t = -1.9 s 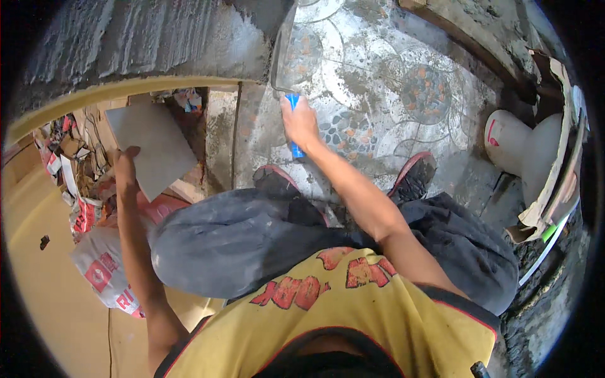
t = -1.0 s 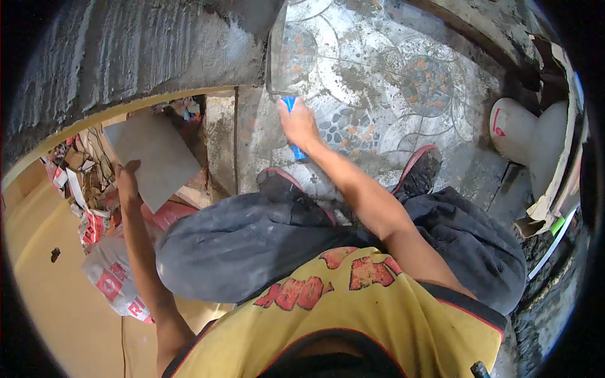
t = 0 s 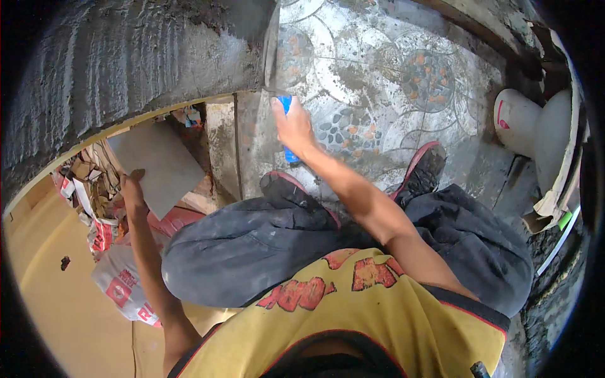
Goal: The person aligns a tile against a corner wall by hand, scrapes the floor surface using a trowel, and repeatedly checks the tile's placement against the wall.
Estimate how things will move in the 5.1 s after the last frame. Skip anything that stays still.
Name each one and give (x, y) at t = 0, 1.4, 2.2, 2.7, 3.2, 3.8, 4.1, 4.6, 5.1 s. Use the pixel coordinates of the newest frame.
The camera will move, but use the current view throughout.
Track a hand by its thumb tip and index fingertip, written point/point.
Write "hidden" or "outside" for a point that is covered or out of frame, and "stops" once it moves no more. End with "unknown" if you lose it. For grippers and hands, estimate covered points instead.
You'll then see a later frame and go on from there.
light gray ceramic tile: (158, 165) (158, 163) (154, 175) (157, 204) (152, 198) (179, 184) (191, 188) (211, 181) (273, 165)
trowel with blue handle: (282, 95) (365, 111) (328, 149) (328, 137) (360, 133) (341, 58) (365, 82) (458, 83) (454, 80)
left hand: (139, 171)/(139, 167) (142, 170)/(142, 164) (138, 189)/(137, 182) (136, 253)/(129, 236) (133, 250)/(124, 231) (150, 244)/(141, 220) (156, 254)/(147, 222) (165, 252)/(156, 215) (208, 236)/(213, 190)
right hand: (274, 103)/(286, 109) (363, 118)/(375, 111) (337, 155)/(346, 142) (329, 152)/(341, 143) (361, 143)/(374, 132) (344, 67)/(357, 65) (369, 86)/(382, 78) (450, 86)/(459, 90) (457, 86)/(461, 87)

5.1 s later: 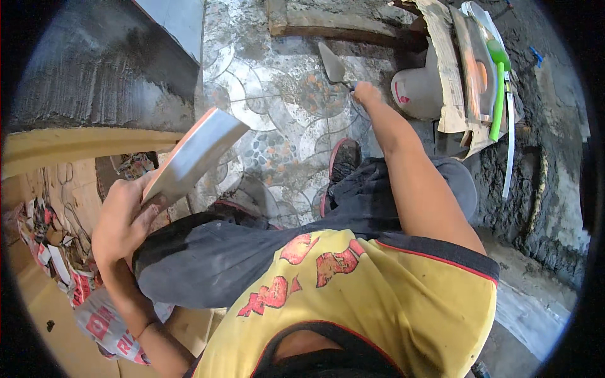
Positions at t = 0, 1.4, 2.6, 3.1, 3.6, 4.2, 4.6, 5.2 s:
light gray ceramic tile: (196, 154) (177, 102) (173, 94) stops
trowel with blue handle: (348, 85) (356, 71) stops
left hand: (159, 209)/(162, 177) (176, 104)/(172, 101) (159, 121)/(151, 109) (160, 114)/(151, 103) (162, 122)/(161, 124) (159, 123)/(160, 123) stops
right hand: (354, 90)/(359, 90) (196, 93)/(198, 95) (195, 140)/(194, 110) stops

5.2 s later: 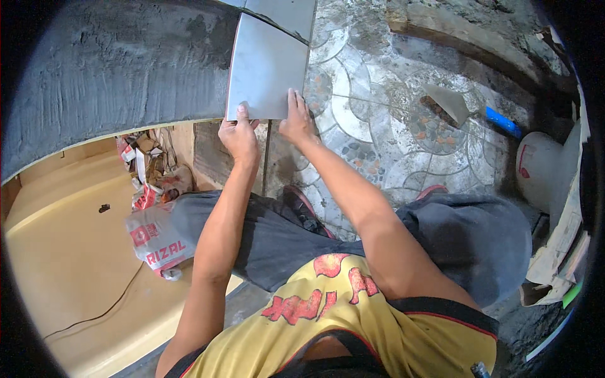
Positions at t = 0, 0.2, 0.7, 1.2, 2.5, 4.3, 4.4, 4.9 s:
light gray ceramic tile: (268, 71) (267, 70) (265, 72) (269, 96) (266, 119) (268, 114) (264, 116) (264, 118)
trowel with blue handle: (484, 112) (484, 112) (484, 112) (484, 112) (306, 34) (318, 57) (312, 55) (325, 59)
left hand: (241, 106)/(244, 103) (240, 106)/(243, 102) (243, 106)/(245, 104) (247, 139)/(247, 133) (246, 155)/(252, 147) (245, 156)/(252, 141) (244, 155)/(249, 145) (242, 156)/(252, 140)
right hand: (287, 120)/(294, 89) (286, 120)/(293, 89) (292, 64)/(292, 61) (286, 5)/(291, 9) (346, 39)/(362, 31) (341, 58)/(358, 48) (336, 57)/(353, 47) (343, 64)/(359, 55)

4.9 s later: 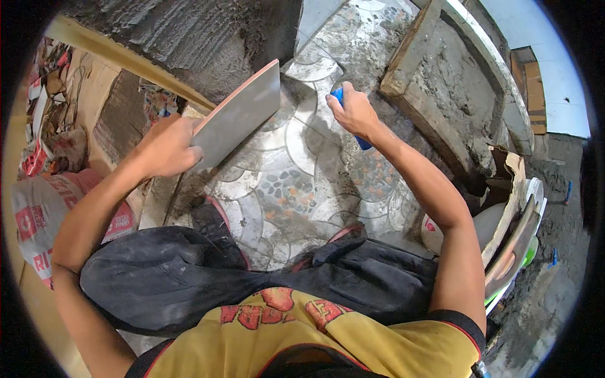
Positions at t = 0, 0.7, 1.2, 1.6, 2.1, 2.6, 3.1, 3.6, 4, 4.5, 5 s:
light gray ceramic tile: (237, 114) (238, 113) (240, 113) (238, 112) (233, 115) (214, 118) (203, 120) (191, 126) (223, 124) (225, 125) (233, 123)
trowel with blue handle: (337, 91) (329, 97) (399, 96) (433, 138) (402, 60) (296, 92) (295, 75) (325, 57) (418, 108) (416, 118) (470, 91)
left hand: (194, 151)/(207, 134) (193, 150)/(201, 134) (196, 145)/(205, 128) (195, 143)/(210, 128) (189, 137)/(200, 122) (168, 143)/(162, 138) (168, 147)/(164, 144) (172, 147)/(169, 143) (177, 151)/(174, 144) (178, 150)/(183, 138) (187, 152)/(196, 136)
right hand: (330, 97)/(344, 94) (324, 104)/(335, 102) (392, 93)/(389, 104) (427, 141)/(433, 153) (381, 48)/(377, 60) (279, 88)/(272, 94) (267, 69)/(255, 80) (292, 51)/(269, 59) (386, 101)/(401, 106) (386, 114)/(392, 114) (450, 77)/(442, 91)

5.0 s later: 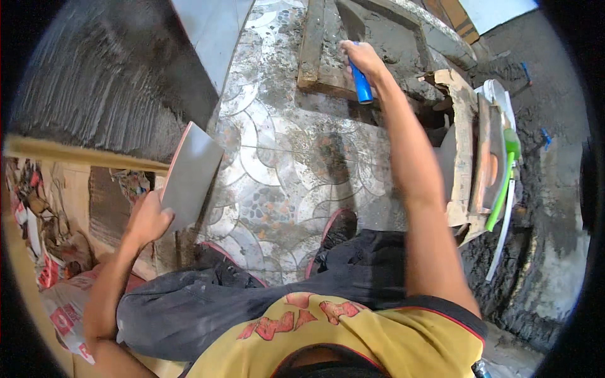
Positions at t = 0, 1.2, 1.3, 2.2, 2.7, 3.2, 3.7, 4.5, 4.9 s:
light gray ceramic tile: (192, 175) (194, 173) (190, 175) (192, 175) (193, 174) (193, 180) (195, 179) (188, 174) (182, 135)
trowel with blue handle: (354, 45) (403, 77) (402, 56) (373, 95) (383, 75) (381, 71) (398, 91) (400, 99) (400, 99)
left hand: (167, 212)/(170, 198) (172, 208)/(175, 195) (170, 212)/(173, 199) (170, 212)/(173, 194) (170, 211)/(172, 196) (169, 215)/(173, 201) (169, 214)/(173, 200) (169, 213)/(164, 212) (175, 168)/(169, 169)
right hand: (342, 43)/(344, 59) (398, 78)/(411, 82) (398, 64)/(409, 73) (375, 87)/(371, 105) (377, 77)/(389, 80) (370, 74)/(381, 75) (384, 92)/(398, 93) (238, 132)/(236, 139) (203, 187)/(210, 161)

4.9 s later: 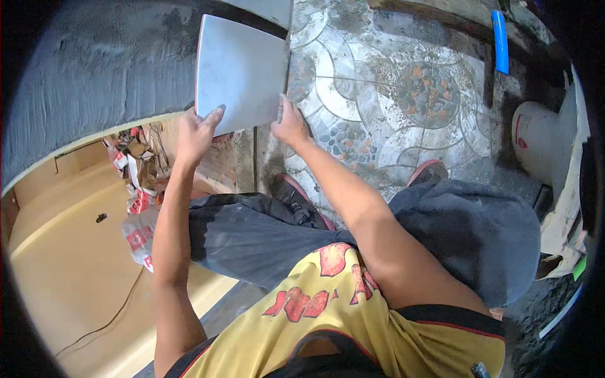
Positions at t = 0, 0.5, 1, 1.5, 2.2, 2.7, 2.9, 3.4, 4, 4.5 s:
light gray ceramic tile: (241, 76) (246, 65) (248, 61) (248, 62) (246, 63) stops
left hand: (224, 111)/(223, 111) (233, 95)/(230, 95) (235, 87)/(229, 88) (230, 92)/(229, 94) (228, 101)/(228, 97) stops
right hand: (278, 121)/(287, 94) (277, 112)/(282, 83) (278, 109)/(283, 83) (279, 108)/(283, 83) (275, 110)/(280, 84) (274, 109)/(280, 83) (275, 108)/(281, 82) (275, 109)/(280, 84) (270, 110)/(277, 84) (276, 111)/(281, 92)

